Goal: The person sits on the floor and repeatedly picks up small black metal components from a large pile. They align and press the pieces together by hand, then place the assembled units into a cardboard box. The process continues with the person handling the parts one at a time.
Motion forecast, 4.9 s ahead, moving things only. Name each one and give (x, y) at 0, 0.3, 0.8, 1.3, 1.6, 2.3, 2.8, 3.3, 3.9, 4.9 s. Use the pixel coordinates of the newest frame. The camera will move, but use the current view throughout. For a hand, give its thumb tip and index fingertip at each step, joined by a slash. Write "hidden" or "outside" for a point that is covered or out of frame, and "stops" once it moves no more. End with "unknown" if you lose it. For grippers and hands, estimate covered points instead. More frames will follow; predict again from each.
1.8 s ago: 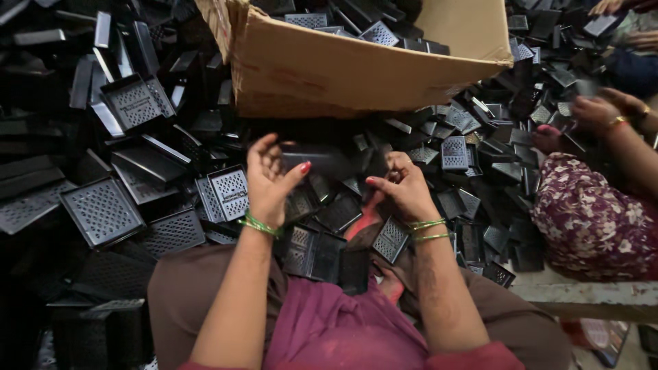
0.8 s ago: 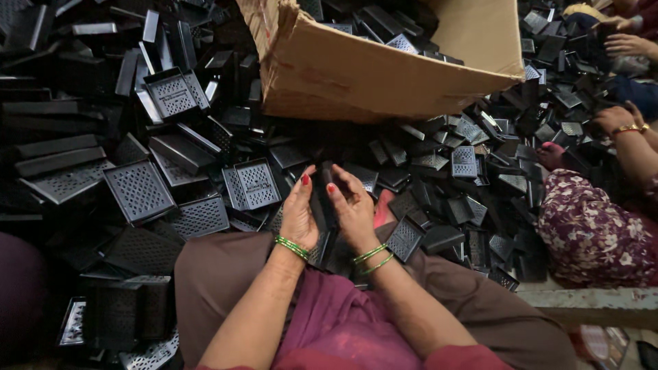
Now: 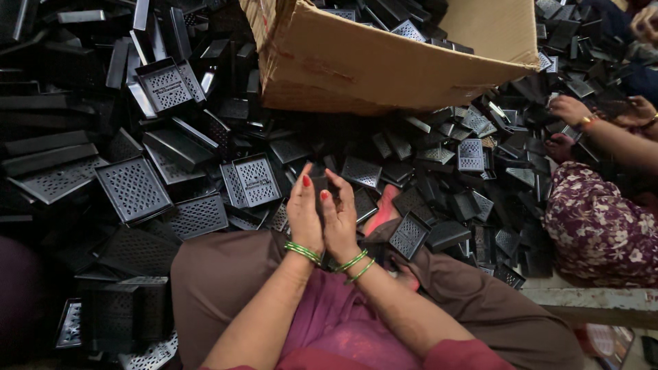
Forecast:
black perforated metal cover: (319, 187) (321, 180) (333, 188) (453, 51) hidden hidden hidden hidden hidden hidden
black perforated metal tray: (324, 185) (327, 181) (337, 190) (457, 51) hidden hidden hidden hidden hidden hidden
perforated metal tray with lettering: (256, 180) (256, 180) (256, 180) (255, 171) (275, 163) (298, 174) (315, 182) (305, 185) (317, 177) (317, 164)
black perforated metal cover: hidden hidden hidden hidden hidden (354, 168) (338, 175) (335, 170) (335, 186) (329, 157)
left hand: (303, 180)/(310, 165) (312, 177)/(315, 163) (326, 183)/(318, 184) (287, 167)/(234, 156) (297, 171)/(255, 141) (321, 202)/(309, 144) (336, 201)/(313, 157) (285, 144)/(291, 149) (321, 161)/(329, 168) (311, 162)/(322, 148)
right hand: (323, 193)/(327, 173) (323, 193)/(330, 167) (353, 184)/(352, 190) (474, 57)/(502, 46) (434, 79)/(440, 79) (362, 164)/(368, 135) (344, 195)/(343, 170) (329, 184)/(344, 156) (326, 206)/(335, 167) (322, 169)/(336, 144)

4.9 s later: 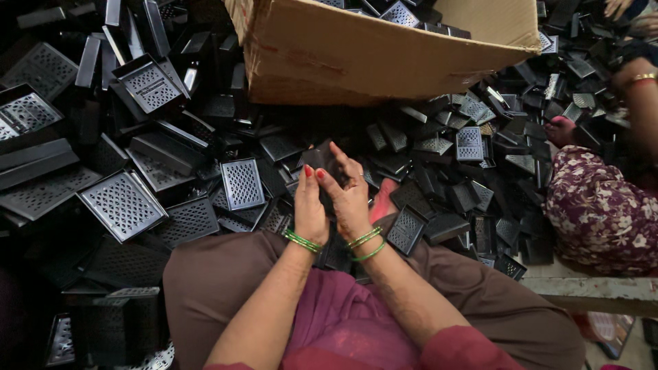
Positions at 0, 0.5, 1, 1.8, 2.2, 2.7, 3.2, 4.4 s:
perforated metal tray with lettering: (314, 162) (308, 163) (324, 176) (481, 24) hidden hidden hidden hidden
black perforated metal cover: (326, 162) (316, 165) (327, 178) (485, 24) hidden hidden hidden hidden
black perforated metal cover: hidden hidden hidden (308, 188) (309, 181) (330, 164) (225, 141) (288, 158)
shiny perforated metal tray: (242, 184) (242, 184) (242, 184) (242, 184) (242, 184) (242, 184) (253, 171) (300, 157)
left hand: (306, 169)/(318, 152) (304, 176)/(304, 154) (307, 163)/(312, 168) (311, 184)/(286, 172) (314, 199)/(298, 176) (334, 158)/(326, 144) (228, 138)/(215, 120) (283, 148)/(288, 137)
right hand: (319, 176)/(333, 147) (314, 177)/(322, 152) (334, 168)/(341, 157) (469, 35)/(509, 13) (386, 90)/(396, 90) (341, 172)/(338, 175) (257, 189)/(262, 163) (303, 172)/(306, 140)

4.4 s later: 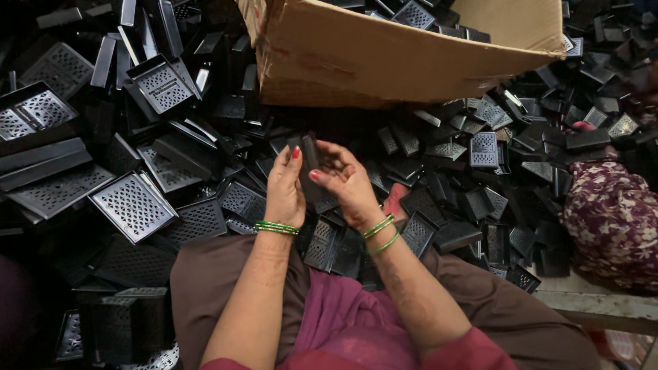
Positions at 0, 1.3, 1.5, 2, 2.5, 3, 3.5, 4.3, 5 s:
black perforated metal cover: (299, 164) (316, 166) (320, 163) hidden hidden hidden hidden hidden hidden
black perforated metal tray: hidden hidden hidden hidden (285, 182) (269, 174) (372, 169) (342, 168) (339, 167)
left hand: (295, 154)/(300, 142) (302, 159)/(299, 166) (300, 154)/(302, 160) (308, 184)/(306, 185) (365, 203)/(361, 189) (351, 217)/(347, 203) (335, 173)/(334, 155) (325, 161)/(324, 143) (345, 171)/(330, 150)
right hand: (314, 178)/(318, 146) (333, 160)/(334, 168) (337, 159)/(342, 161) (416, 51)/(454, 29) (291, 174)/(295, 157) (279, 196)/(279, 185) (389, 163)/(400, 136) (339, 173)/(351, 146) (349, 168)/(343, 149)

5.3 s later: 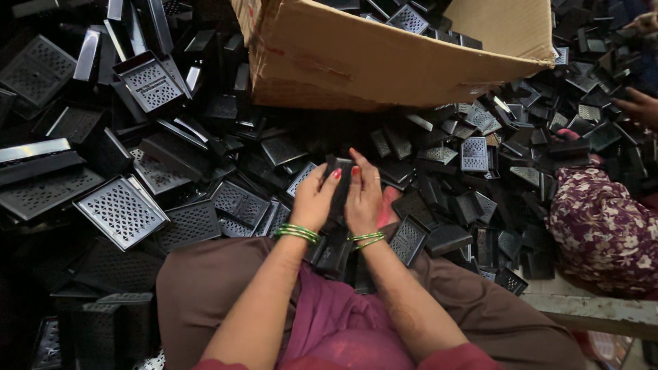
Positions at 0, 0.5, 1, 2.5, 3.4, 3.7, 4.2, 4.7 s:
black perforated metal cover: (338, 180) (338, 188) (470, 58) hidden hidden hidden hidden hidden
black perforated metal tray: (344, 180) (341, 189) (473, 58) hidden hidden hidden hidden hidden
black metal cover with shiny edge: hidden hidden hidden (258, 145) (314, 142) (306, 153) (318, 143) (318, 141)
black perforated metal tray: (301, 180) (301, 180) (301, 180) (312, 188) (325, 136) (324, 146) (330, 137) (324, 137)
left hand: (336, 172)/(333, 164) (325, 166)/(323, 168) (279, 163)/(268, 162) (241, 136)/(273, 139) (309, 155)/(317, 143) (303, 156)/(319, 148) (317, 155)/(317, 133) (315, 162)/(306, 127)
right hand: (353, 168)/(351, 152) (357, 166)/(343, 173) (471, 71)/(508, 52) (318, 205)/(314, 175) (321, 154)/(332, 133) (321, 156)/(327, 135) (328, 154)/(334, 133) (327, 163)/(332, 133)

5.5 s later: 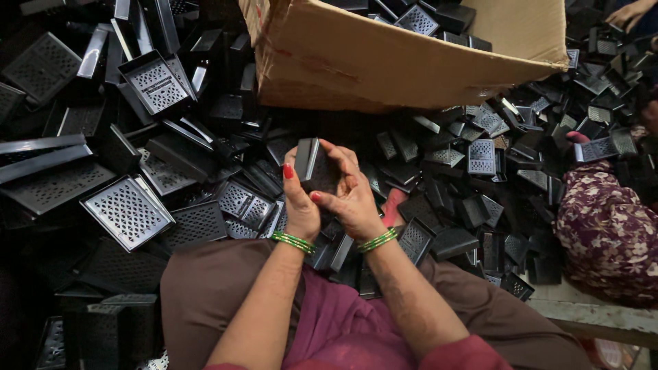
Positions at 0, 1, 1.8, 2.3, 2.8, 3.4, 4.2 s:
black metal cover with shiny edge: (311, 164) (306, 168) (331, 178) (323, 175) hidden hidden hidden
black perforated metal tray: (322, 172) (320, 175) (335, 180) (326, 176) hidden hidden hidden
perforated metal tray with lettering: (245, 203) (245, 203) (245, 203) (245, 203) (244, 185) (255, 186) (295, 166)
black perforated metal cover: hidden hidden hidden hidden hidden (269, 175) (316, 173)
left hand: (285, 168)/(311, 150) (280, 174)/(303, 154) (309, 157)/(319, 156) (304, 151)/(304, 154) (253, 189)/(246, 183) (254, 180)/(255, 189) (271, 149)/(292, 147)
right hand: (311, 201)/(322, 148) (311, 205)/(317, 150) (343, 162)/(344, 151) (334, 166)/(338, 159) outside (272, 190)/(273, 185) (310, 177)/(321, 157)

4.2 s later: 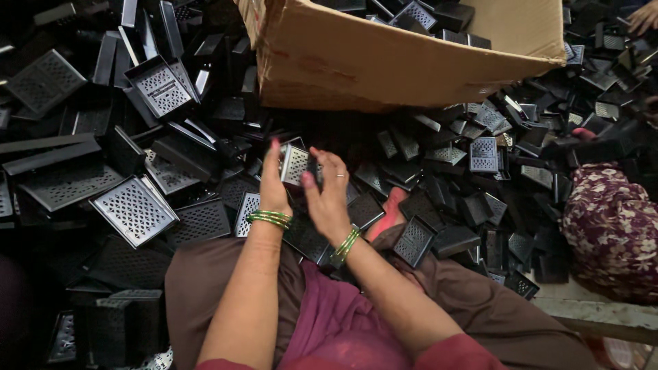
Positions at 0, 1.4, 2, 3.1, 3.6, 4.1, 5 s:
perforated metal tray with lettering: (293, 164) (299, 160) (300, 166) (305, 160) (326, 183) (372, 127) hidden
black perforated metal cover: (314, 171) (309, 160) (310, 167) (310, 161) (329, 184) (377, 128) hidden
left hand: (271, 148)/(291, 146) (282, 154)/(316, 158) (281, 159)/(305, 158) (296, 156)/(308, 166) (314, 158)/(315, 167) (264, 135)/(238, 126) (263, 130)/(275, 130)
right hand: (308, 175)/(318, 155) (309, 174)/(317, 157) (304, 177)/(312, 155) (308, 175)/(316, 145) (343, 158)/(338, 159) (427, 115)/(419, 106) (320, 198)/(340, 169)

